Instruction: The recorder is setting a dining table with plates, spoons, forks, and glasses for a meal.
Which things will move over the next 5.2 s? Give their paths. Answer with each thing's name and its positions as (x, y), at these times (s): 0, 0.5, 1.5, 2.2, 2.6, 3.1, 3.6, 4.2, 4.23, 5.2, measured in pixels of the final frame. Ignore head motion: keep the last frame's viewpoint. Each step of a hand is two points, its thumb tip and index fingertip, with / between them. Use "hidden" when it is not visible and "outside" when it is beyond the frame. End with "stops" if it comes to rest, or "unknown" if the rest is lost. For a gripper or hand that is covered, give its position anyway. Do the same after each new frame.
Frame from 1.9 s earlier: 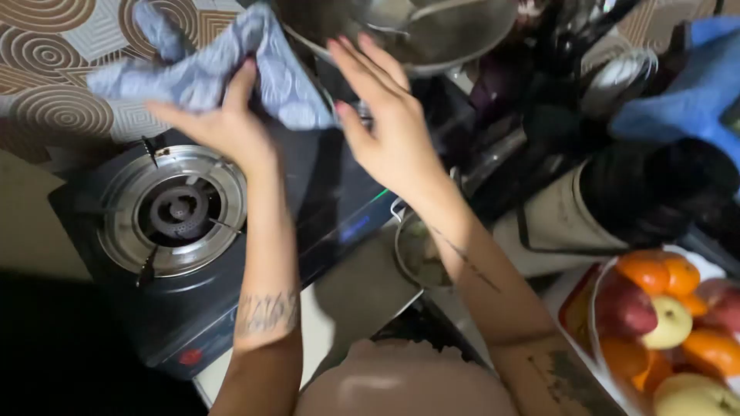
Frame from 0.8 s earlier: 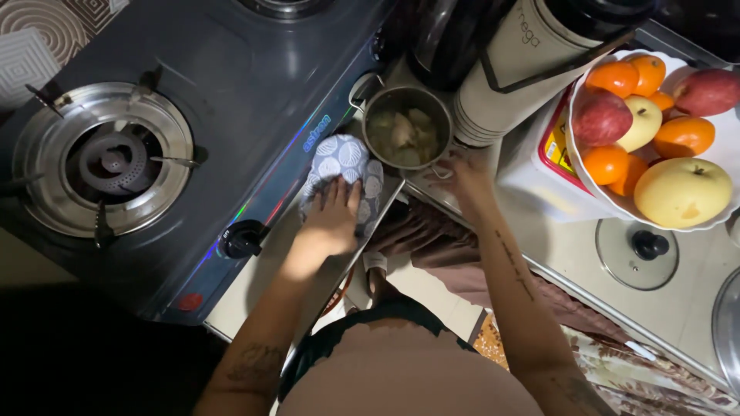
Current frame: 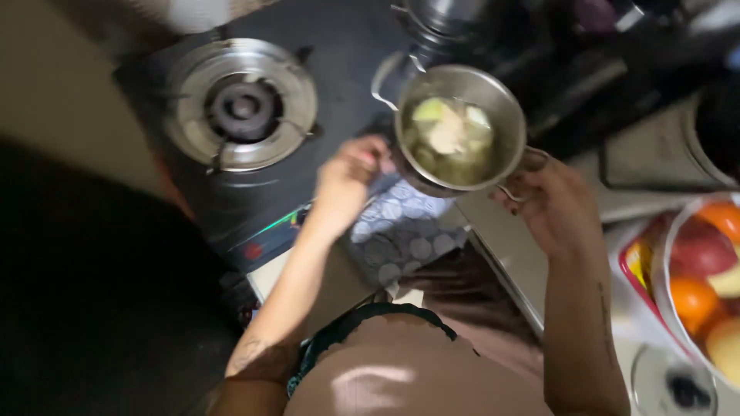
blue patterned oven mitt: (405, 229) (405, 229) (405, 229) (405, 229) (405, 229) (405, 229) (405, 229) (405, 229) (405, 229) (417, 217)
small steel pot of soup: (458, 129) (244, 71) (232, 68) (235, 80) stops
black stove knob: (305, 216) (305, 216) (305, 216) (314, 222) (310, 215) (315, 218) (315, 225) stops
left hand: (370, 156)/(378, 150) (81, 86)/(143, 75) (78, 85)/(134, 83) (265, 225)/(279, 203) (289, 241)/(297, 217) (287, 256)/(291, 230) (280, 263)/(287, 236) (285, 257)/(299, 229) (285, 257)/(299, 229) (362, 255)/(370, 234)
right hand: (530, 175)/(512, 155) (328, 59)/(309, 49) (304, 50)/(290, 43) (321, 236)/(333, 217) (319, 230)/(326, 219) (324, 230)/(323, 222) (322, 238)/(339, 220) (314, 238)/(327, 244) (313, 239)/(327, 244) (370, 251)/(385, 215)

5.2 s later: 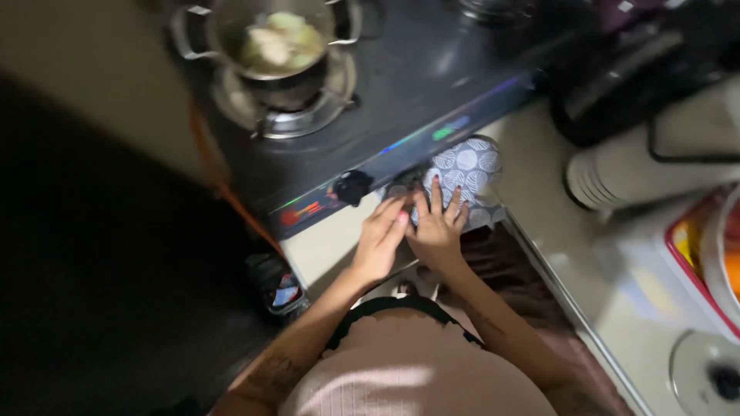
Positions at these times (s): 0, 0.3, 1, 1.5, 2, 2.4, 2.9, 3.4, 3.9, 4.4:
blue patterned oven mitt: (456, 183) (478, 177) (492, 171) (492, 171) hidden hidden hidden hidden hidden hidden
left hand: (402, 215)/(408, 197) (454, 223)/(448, 193) (538, 261)/(540, 228) outside outside outside unknown
right hand: (403, 220)/(419, 185) (441, 204)/(455, 172) (524, 262)/(545, 234) outside outside outside unknown

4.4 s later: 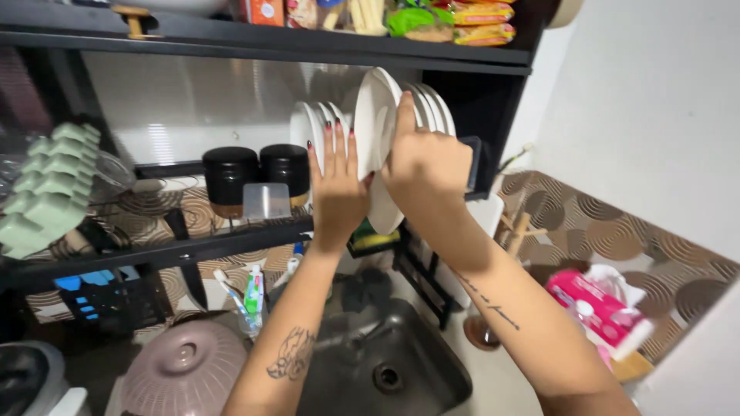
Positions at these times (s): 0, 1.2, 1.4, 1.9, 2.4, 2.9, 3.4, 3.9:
white plate: (379, 144) outside outside hidden hidden hidden hidden hidden
left hand: (370, 173)/(347, 133) outside outside unknown
right hand: (396, 158)/(414, 92) outside unknown

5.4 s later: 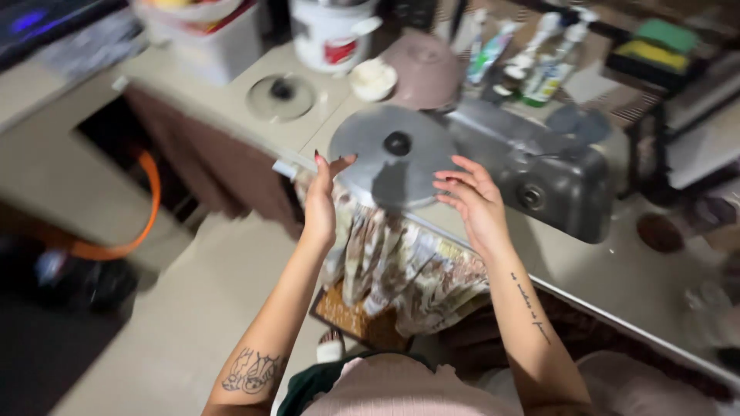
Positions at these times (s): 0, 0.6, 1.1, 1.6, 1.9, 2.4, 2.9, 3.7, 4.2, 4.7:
white plate: hidden hidden outside outside outside outside (719, 116) outside outside outside
left hand: (317, 156)/(355, 157) outside outside outside outside outside (624, 27)/(685, 41) outside outside outside
right hand: (455, 182)/(454, 158) (643, 52)/(668, 24) outside outside outside outside outside outside outside outside

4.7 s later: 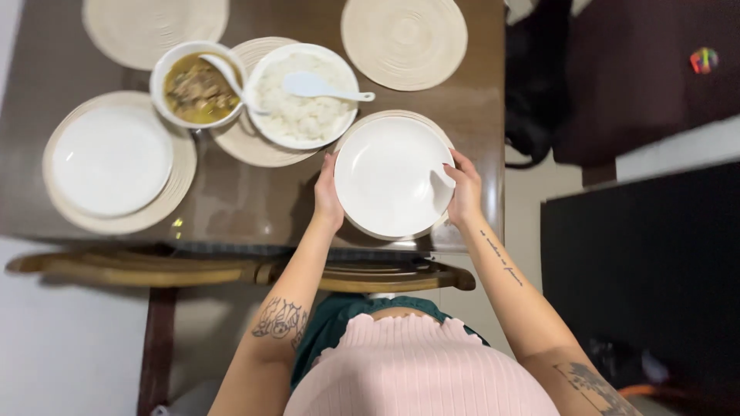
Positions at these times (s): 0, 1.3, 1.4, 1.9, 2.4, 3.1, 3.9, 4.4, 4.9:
left hand: (323, 154)/(349, 143) (320, 181)/(316, 159) (298, 209)/(293, 182) outside outside unknown
right hand: (447, 167)/(447, 149) (442, 161)/(450, 134) (421, 166)/(427, 135) outside/(158, 403) outside unknown

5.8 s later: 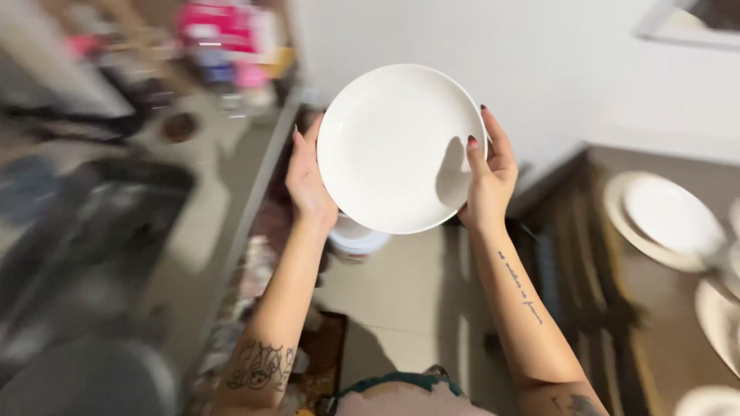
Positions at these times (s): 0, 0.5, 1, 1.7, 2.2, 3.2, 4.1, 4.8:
white plate: (401, 148) (711, 198) outside outside outside outside hidden hidden
left hand: (293, 133)/(330, 110) (629, 136)/(653, 140) outside outside outside outside outside outside
right hand: (468, 140)/(486, 109) outside outside outside outside outside outside outside

